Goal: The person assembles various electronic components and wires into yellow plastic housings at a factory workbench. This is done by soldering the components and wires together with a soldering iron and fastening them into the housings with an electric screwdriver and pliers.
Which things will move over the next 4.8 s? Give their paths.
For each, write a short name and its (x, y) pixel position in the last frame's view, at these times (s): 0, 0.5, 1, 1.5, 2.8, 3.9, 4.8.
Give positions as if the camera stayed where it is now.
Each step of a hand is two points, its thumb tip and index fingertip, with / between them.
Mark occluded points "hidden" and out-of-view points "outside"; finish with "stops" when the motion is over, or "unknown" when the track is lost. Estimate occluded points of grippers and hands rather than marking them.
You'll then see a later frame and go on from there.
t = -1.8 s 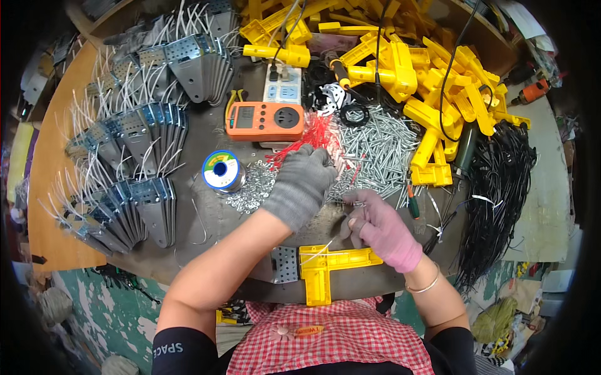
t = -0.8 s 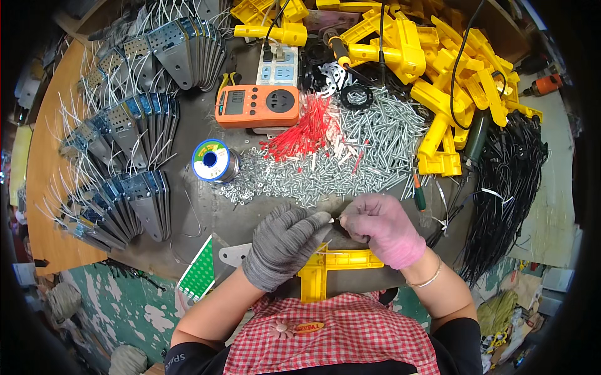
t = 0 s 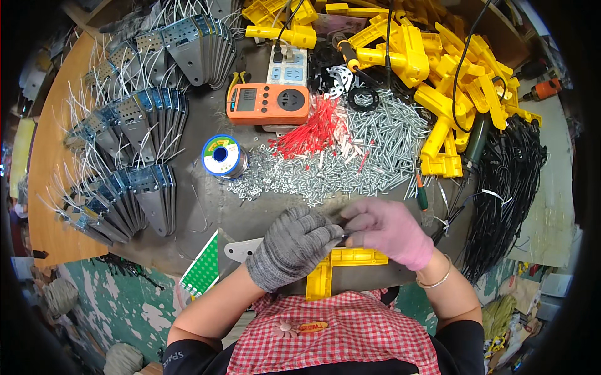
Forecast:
left hand: (331, 246)/(339, 234) (343, 232)/(346, 221) (360, 252)/(369, 238) (328, 171)/(325, 167) (337, 237)/(343, 224) (336, 235)/(342, 205) (316, 245)/(315, 237)
right hand: (350, 235)/(346, 222) (360, 223)/(349, 224) (353, 221)/(343, 220) (375, 194)/(363, 198) (355, 234)/(343, 225) (345, 236)/(342, 227) (351, 215)/(354, 200)

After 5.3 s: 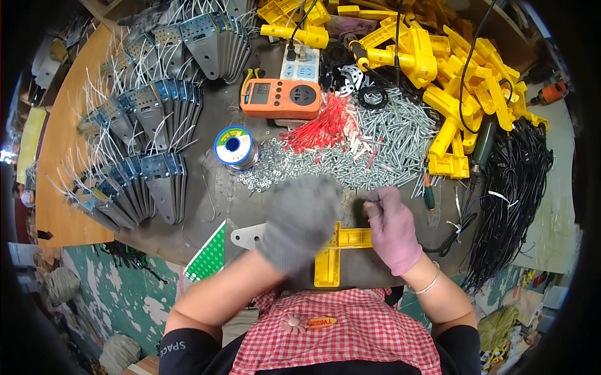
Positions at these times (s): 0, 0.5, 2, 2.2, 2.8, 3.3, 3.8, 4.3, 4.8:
black power cord: (448, 244) (458, 222) (455, 229) (453, 231) (452, 231) (453, 233) (446, 242) (446, 240) (452, 231)
short red wire component: hidden (346, 165) (345, 222) (346, 223) (349, 224) (351, 224) (349, 224) hidden hidden
left hand: (333, 204)/(330, 197) (331, 182)/(326, 175) (340, 237)/(336, 223) (340, 233)/(338, 226) (335, 228)/(337, 221) (340, 235)/(337, 228) (341, 227)/(342, 226) (345, 235)/(341, 226) (341, 229)/(339, 222)
right hand: (368, 207)/(371, 197) (346, 177)/(346, 173) (351, 224)/(353, 221) (350, 223)/(351, 220) (370, 213)/(363, 207) (368, 216)/(366, 208) (360, 231)/(358, 224) (358, 237)/(356, 223) (357, 224)/(360, 218)

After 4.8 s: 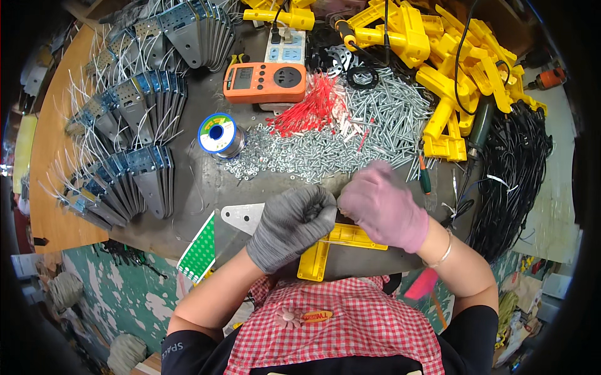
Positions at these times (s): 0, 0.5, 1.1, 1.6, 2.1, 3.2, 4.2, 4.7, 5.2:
yellow T-shaped housing half: (327, 241) (327, 241) (328, 238) (331, 236) (335, 233) (336, 233) (332, 238) stops
metal heating plate with white wires: (249, 217) (249, 217) (255, 218) (261, 219) (267, 221) (268, 219) (263, 219) stops
black and orange soldering iron: (347, 35) (347, 35) (347, 35) (347, 35) (347, 35) (347, 35) (347, 35) (347, 35) (362, 33)
black power cord: (450, 217) (448, 223) (459, 215) (443, 229) (442, 234) (446, 233) (449, 235) (413, 247) (413, 247)
left hand: (332, 217)/(330, 209) (334, 223)/(331, 214) (312, 243)/(318, 230) (316, 252)/(326, 239) (327, 255)/(333, 242) (339, 256)/(333, 251) (335, 250)/(331, 240) (312, 269)/(319, 241) (253, 248)/(256, 232)
right hand: (349, 211)/(352, 205) (348, 221)/(351, 216) (347, 202)/(346, 197) (367, 237)/(368, 229) (357, 240)/(359, 234) (360, 258)/(357, 254) (352, 249)/(350, 244) (369, 242)/(371, 233) (348, 35)/(354, 19)

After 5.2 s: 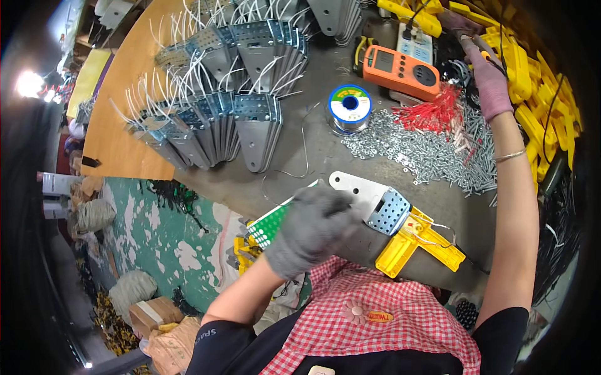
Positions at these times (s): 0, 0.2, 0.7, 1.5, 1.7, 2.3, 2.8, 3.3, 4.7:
metal heating plate with white wires: (373, 201) (373, 201) (373, 201) (373, 201) (373, 201) (373, 201) (373, 201) (373, 201) (357, 192)
black and orange soldering iron: (486, 56) (492, 74) (520, 155) (501, 166) (493, 165) (490, 179) (486, 181) (500, 188) hidden
piece of solder wire: (306, 156) (304, 157) (398, 182) (435, 224) (437, 223) (424, 240) (421, 246) hidden hidden
left hand: (345, 226)/(357, 210) (285, 213)/(286, 202) (420, 227)/(427, 223) (430, 225)/(433, 219) (420, 235)/(427, 230) (416, 244)/(420, 237) (417, 244)/(428, 237) (404, 151)/(415, 143) (433, 210)/(425, 199)
right hand: (470, 52)/(475, 38) (475, 61)/(475, 46) (520, 136)/(513, 123) (491, 140)/(479, 137) (484, 144)/(475, 145) (482, 147)/(472, 162) (480, 149)/(471, 166) (490, 181)/(499, 162) (463, 210)/(457, 213)

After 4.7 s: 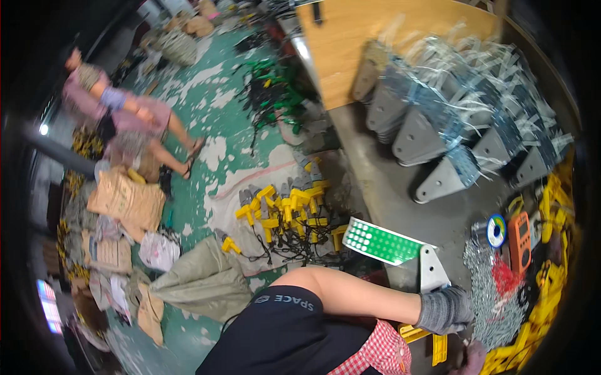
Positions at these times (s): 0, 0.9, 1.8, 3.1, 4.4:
yellow T-shaped housing half: (427, 336) (427, 336) (427, 336) (431, 319) (454, 335)
metal heating plate with white wires: (433, 277) (438, 273) (448, 272) (442, 281) (468, 295)
left hand: (451, 331)/(453, 321) (460, 326)/(458, 319) (455, 332)/(455, 320) (411, 328)/(424, 331) (436, 341)/(451, 333)
right hand: (465, 348)/(458, 346) (461, 335)/(465, 325) (459, 345)/(466, 334) (440, 332)/(442, 328) (444, 355)/(450, 352)

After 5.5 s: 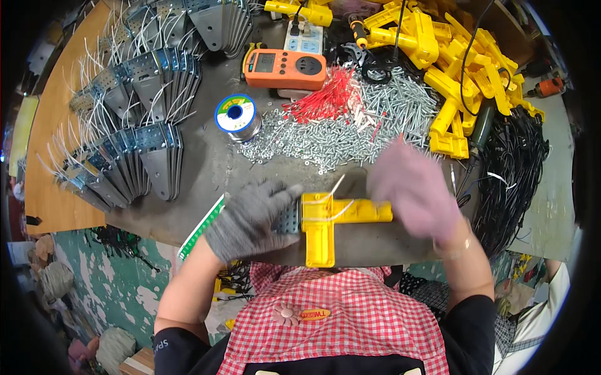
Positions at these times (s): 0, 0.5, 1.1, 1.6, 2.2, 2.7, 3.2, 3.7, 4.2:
yellow T-shaped housing half: (326, 214) (349, 207) (348, 223) (350, 218) (328, 217) (321, 214) (323, 218) (330, 215) (331, 221)
metal heating plate with white wires: (285, 217) (302, 215) (263, 222) stops
black power cord: (462, 200) (462, 200) (467, 209) (464, 206) (433, 220) (435, 214) (439, 218) (433, 217) (433, 217)
yellow T-shaped housing cover: (451, 142) (451, 142) (451, 142) (451, 142) (451, 142) (451, 142) (451, 142) (460, 149) (407, 157)
yellow T-shaped housing cover: (448, 98) (448, 98) (448, 98) (448, 98) (448, 98) (448, 98) (448, 98) (448, 98) (446, 115)
left hand: (292, 239)/(300, 184) (308, 238)/(322, 179) (362, 209)/(356, 203) (349, 223)/(351, 217) (337, 250)/(343, 242) (324, 265)/(328, 254) (321, 264)/(324, 251) (328, 263)/(330, 246) (329, 266)/(332, 248)
right hand: (394, 207)/(386, 218) (333, 313)/(308, 304) (403, 226)/(405, 213) (402, 215)/(398, 211) (361, 221)/(362, 216) (338, 233)/(341, 227) (352, 263)/(338, 243) (471, 170)/(471, 157) (421, 167)/(426, 144)

